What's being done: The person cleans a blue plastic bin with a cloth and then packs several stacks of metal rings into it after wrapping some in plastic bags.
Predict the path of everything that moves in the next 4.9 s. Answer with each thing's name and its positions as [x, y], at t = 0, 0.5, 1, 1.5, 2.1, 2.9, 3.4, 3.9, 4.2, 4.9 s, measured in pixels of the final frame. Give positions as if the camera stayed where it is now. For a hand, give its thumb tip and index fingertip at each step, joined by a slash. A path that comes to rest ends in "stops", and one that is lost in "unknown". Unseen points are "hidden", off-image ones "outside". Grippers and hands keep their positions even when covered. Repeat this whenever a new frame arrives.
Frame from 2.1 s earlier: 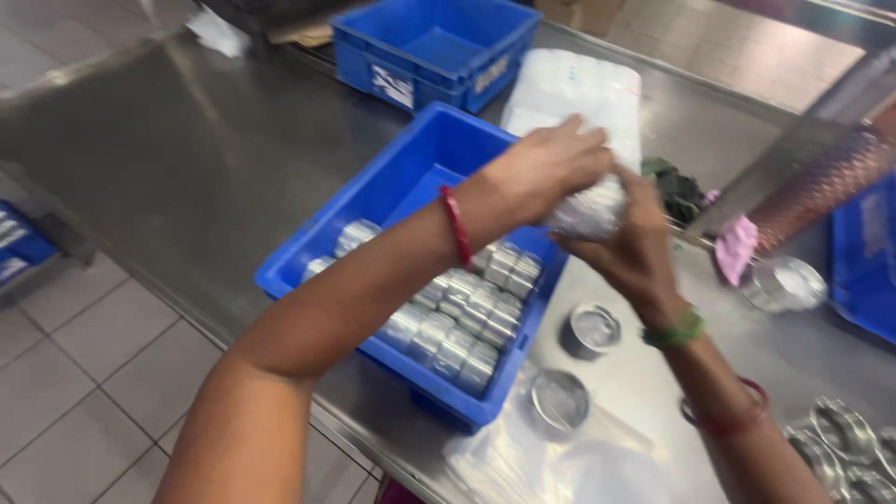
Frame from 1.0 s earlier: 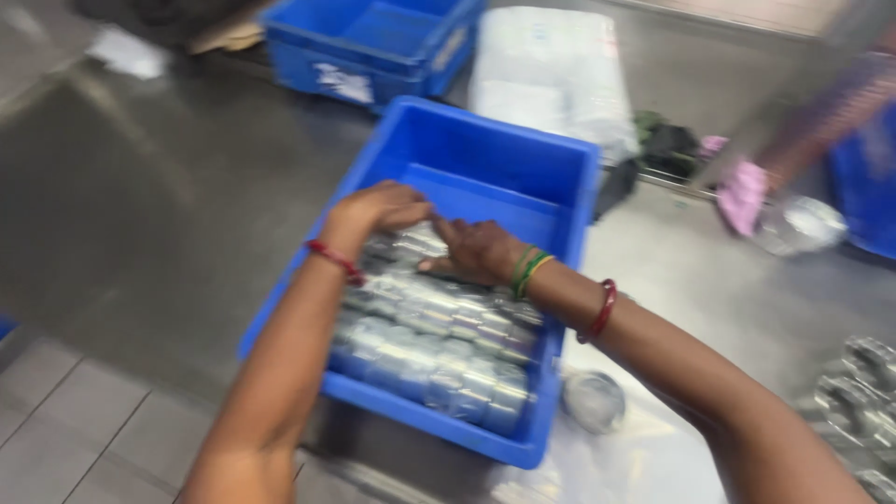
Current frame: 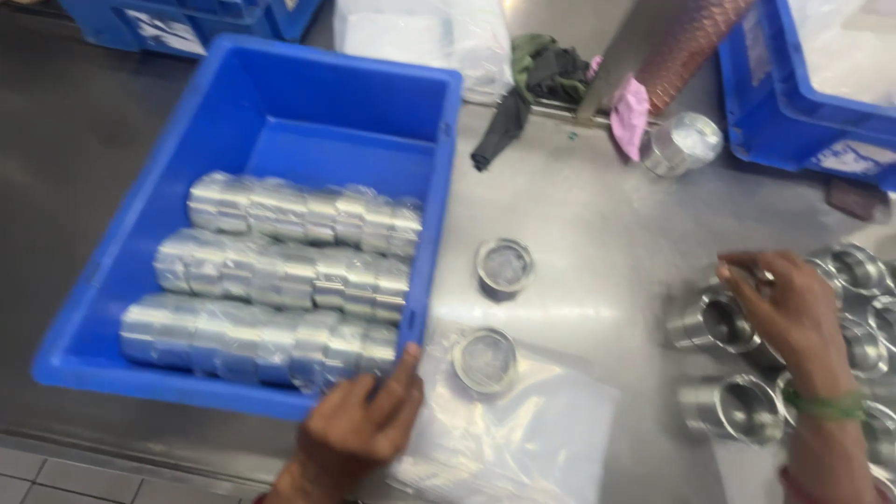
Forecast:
shiny metal ring: [734, 409] [734, 409] [749, 427] [694, 472] [692, 484] [688, 495] [655, 394] [672, 377] stops
shiny metal ring: [717, 319] [717, 319] [717, 319] [717, 319] [717, 319] [717, 319] [717, 319] [694, 443] [641, 490] [678, 501]
small clear plastic bag: hidden hidden hidden outside outside outside [676, 423] [676, 379] stops
left hand: [404, 376]/[397, 382] outside [582, 495]/[576, 495] [589, 472]/[577, 478] [703, 503]/[679, 498] outside/[637, 456] [598, 499]/[597, 473] outside/[546, 498] [601, 476]/[579, 477] outside
right hand: [723, 273]/[730, 257] [650, 385]/[678, 328] [738, 468]/[824, 451] [690, 500]/[716, 416] [612, 491]/[638, 436] outside/[677, 454] [616, 318]/[634, 304] [659, 491]/[678, 416] outside/[677, 438] [648, 492]/[661, 466]

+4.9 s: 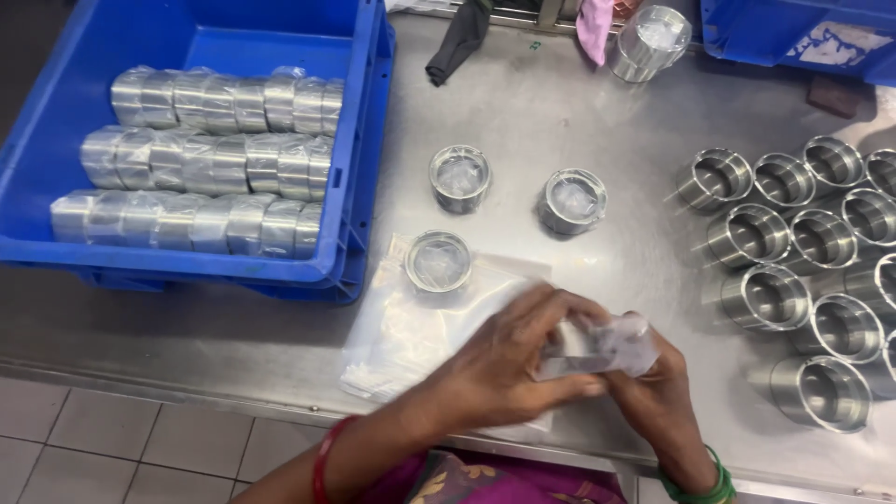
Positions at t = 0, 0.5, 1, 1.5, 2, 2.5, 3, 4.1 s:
shiny metal ring: [595, 346] [588, 343] [589, 256] [507, 130] stops
shiny metal ring: [715, 178] [715, 178] [715, 178] [691, 189] [556, 353] [576, 350] [573, 334] [591, 185]
shiny metal ring: [752, 234] [752, 234] [752, 234] [752, 234] [752, 234] [752, 234] [752, 234] [713, 245]
small clear plastic bag: [610, 347] [592, 349] [591, 256] [508, 127] stops
small clear plastic bag: hidden hidden hidden hidden [521, 364] [593, 347] [580, 362] [594, 182]
left hand: [600, 366]/[598, 331] [592, 373]/[574, 326] [540, 416]/[543, 370] [528, 390]/[504, 382] [523, 349]/[518, 353] [608, 338]/[593, 343] [557, 351]/[543, 320] [521, 384]/[492, 379]
right hand: [581, 356]/[592, 331] [592, 398]/[591, 365] [604, 226]/[601, 243] [650, 208]/[692, 165] [545, 356]/[564, 298] [558, 358]/[572, 330] [574, 377]/[573, 360] [682, 240]/[722, 206]

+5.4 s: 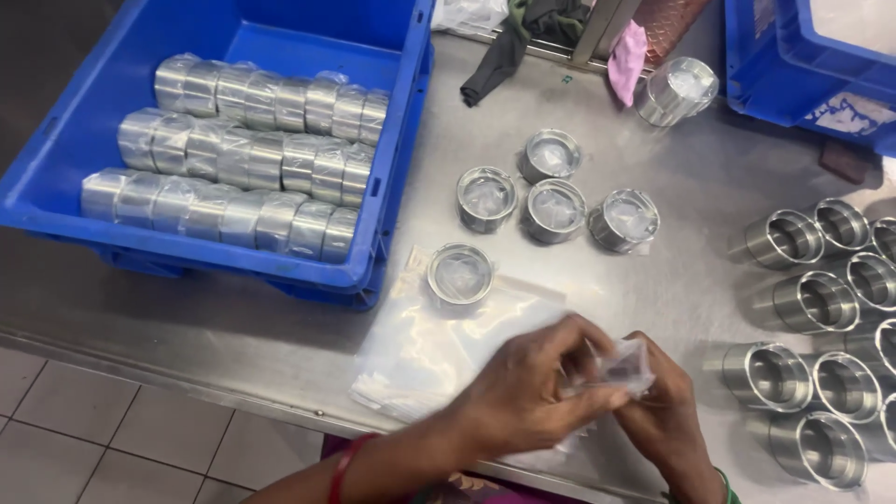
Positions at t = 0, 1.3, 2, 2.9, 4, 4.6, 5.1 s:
shiny metal ring: [554, 210] [554, 210] [554, 210] [554, 210] [554, 210] [554, 210] [531, 200]
shiny metal ring: [624, 220] [624, 220] [624, 220] [624, 220] [624, 220] [601, 206] [611, 279]
shiny metal ring: [595, 375] [553, 258] [575, 271] [575, 271] [554, 260] [565, 254] [575, 254]
shiny metal ring: [787, 238] [787, 238] [649, 329] [616, 379] [636, 269] [617, 281] [604, 290]
small clear plastic bag: [627, 217] [627, 217] [627, 217] [627, 217] [627, 217] [601, 206] [610, 280]
small clear plastic bag: [613, 370] [554, 258] [578, 268] [578, 268] [555, 258] [565, 254] [576, 254]
small clear plastic bag: hidden hidden [550, 400] [618, 379] [638, 272] [618, 283] [603, 292]
left hand: [612, 378]/[600, 366] [571, 420]/[576, 395] [560, 388]/[550, 382] [617, 348]/[596, 354] [567, 270]/[551, 234] [574, 291]/[571, 219] [555, 232]/[567, 189]
right hand: [596, 387]/[604, 360] [576, 232]/[578, 246] [607, 355]/[649, 291] [578, 368]/[602, 329] [649, 254]/[645, 262] [588, 243]/[575, 193] [598, 307]/[603, 263]

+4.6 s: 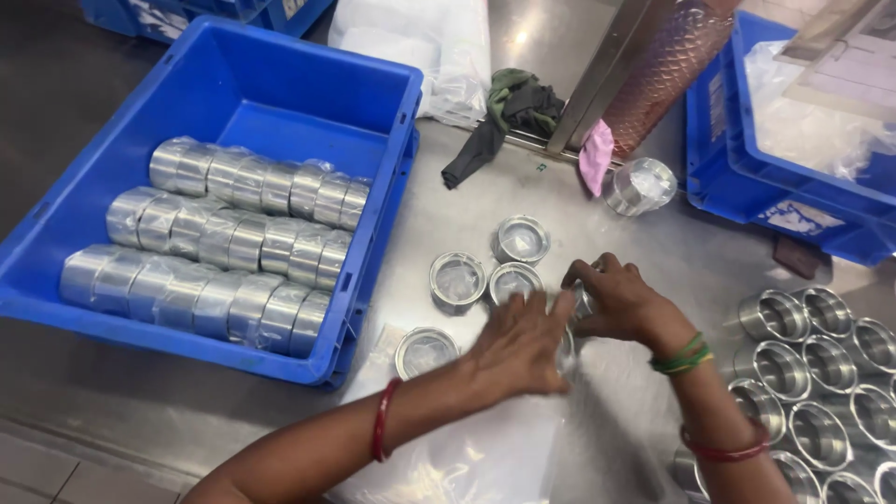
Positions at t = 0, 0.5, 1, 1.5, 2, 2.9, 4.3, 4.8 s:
shiny metal ring: [514, 286] [519, 285] [547, 344] [556, 364] [383, 119] hidden [324, 143] [324, 143]
shiny metal ring: [521, 242] [521, 242] [521, 242] [521, 242] [521, 242] [521, 242] [550, 253] [567, 280]
shiny metal ring: [588, 294] [596, 372] [653, 384] [591, 382] [417, 126] [384, 168] [372, 162] [372, 162]
shiny metal ring: [552, 347] [561, 346] [569, 344] [572, 371] [399, 123] hidden [348, 152] [348, 152]
shiny metal ring: [602, 379] [589, 385] [646, 410] [606, 392] [426, 127] [402, 171] [394, 171] [394, 171]
plastic-wrapped metal ring: [456, 281] [456, 281] [456, 281] [456, 281] [456, 281] [456, 281] [531, 248] [553, 274]
short stack of plastic-wrapped metal rings: [640, 186] [640, 186] [640, 186] [640, 186] [640, 186] [640, 186] [621, 184] [596, 289]
small clear plastic bag: [521, 239] [521, 239] [521, 239] [521, 239] [521, 239] [521, 239] [550, 253] [567, 280]
small clear plastic bag: [588, 294] [596, 371] [653, 383] [591, 380] [420, 127] hidden hidden hidden
small clear plastic bag: [552, 347] [562, 347] [572, 346] [573, 375] [394, 121] hidden hidden hidden
small clear plastic bag: [603, 377] [589, 383] [644, 407] [606, 388] [438, 133] hidden hidden hidden
left hand: [559, 384]/[558, 307] [542, 317]/[555, 275] [570, 378]/[575, 323] [548, 412]/[571, 339] [361, 138]/[401, 70] [384, 182]/[388, 146] [541, 288]/[541, 237] [552, 322]/[578, 257]
right hand: [574, 329]/[563, 278] [583, 400]/[589, 353] [612, 400]/[630, 365] [573, 424]/[588, 331] [413, 176]/[414, 71] [497, 150]/[487, 138] [600, 197]/[629, 156] [562, 309]/[595, 260]

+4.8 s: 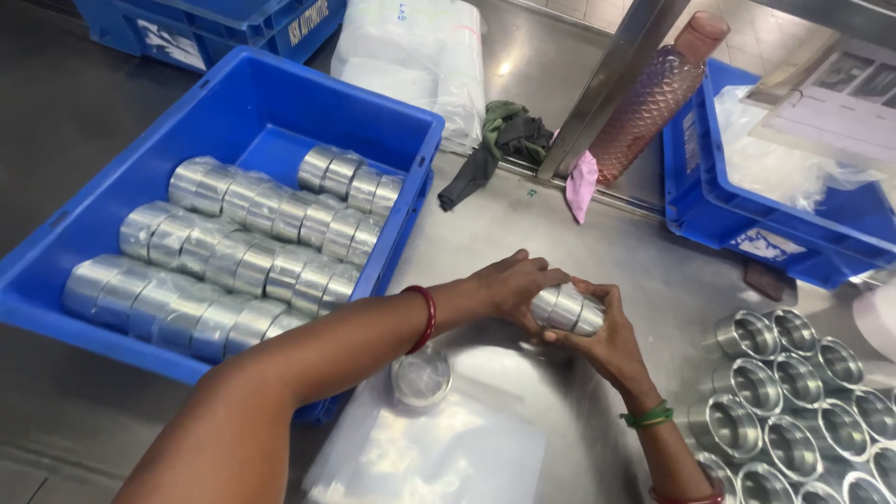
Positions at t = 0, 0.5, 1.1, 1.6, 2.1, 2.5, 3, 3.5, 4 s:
shiny metal ring: [552, 304] [496, 254] [257, 128] [272, 147] [248, 149] hidden hidden hidden hidden
short stack of plastic-wrapped metal rings: [580, 314] [512, 259] [277, 130] [311, 160] [285, 162] [277, 172] stops
shiny metal ring: hidden hidden hidden hidden hidden hidden outside outside [665, 497]
shiny metal ring: hidden hidden hidden hidden hidden hidden [688, 475] [655, 499] [571, 422]
left hand: [537, 346]/[564, 281] [480, 277]/[507, 219] [260, 168]/[280, 110] [307, 151]/[309, 127] [310, 133]/[309, 134] [305, 146]/[306, 131] [301, 147]/[311, 138] outside outside
right hand: [547, 333]/[580, 285] [484, 289]/[522, 226] [268, 175]/[297, 110] [323, 142]/[364, 160] [322, 143]/[361, 172] [318, 163]/[318, 171] outside outside [614, 496]/[725, 450]

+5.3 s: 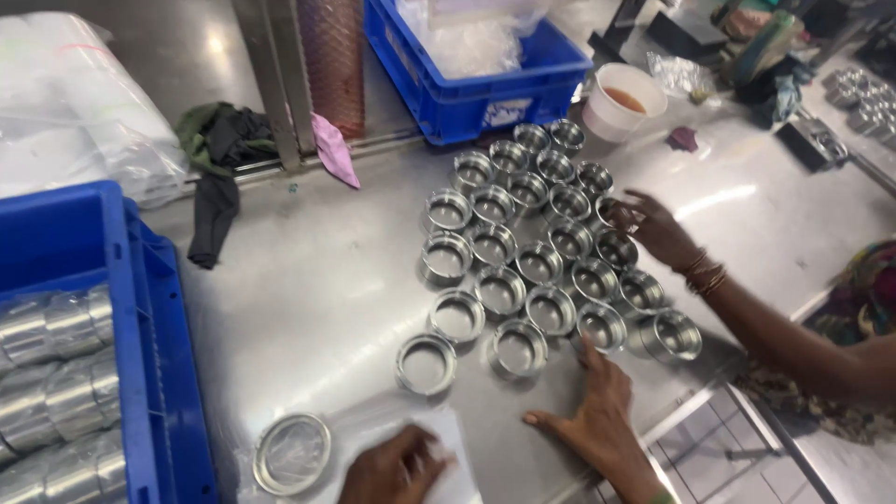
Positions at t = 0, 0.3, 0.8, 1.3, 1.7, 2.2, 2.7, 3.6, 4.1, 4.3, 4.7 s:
shiny metal ring: [518, 349] [522, 356] [500, 315] [536, 331] [489, 367] [504, 438] [503, 495] [469, 480] [502, 409] [515, 425] [409, 378]
shiny metal ring: [426, 365] [435, 371] [457, 320] [458, 300] stops
small clear plastic bag: hidden hidden hidden hidden hidden outside outside [476, 478] [502, 415] [512, 434] [402, 386]
left hand: [446, 462]/[432, 440] [454, 409]/[419, 315] [485, 356]/[435, 277] [483, 394]/[454, 361] outside outside outside outside/[441, 472] [503, 445]/[475, 415] [519, 474]/[492, 446] outside/[484, 471]
right hand: [525, 422]/[592, 334] [493, 401]/[555, 302] [479, 356]/[519, 263] [513, 326]/[544, 265] [472, 403]/[488, 334] [481, 480]/[501, 400] outside/[485, 435] [463, 480]/[458, 451] [510, 456]/[506, 421] [494, 439]/[513, 395] [389, 360]/[393, 347]

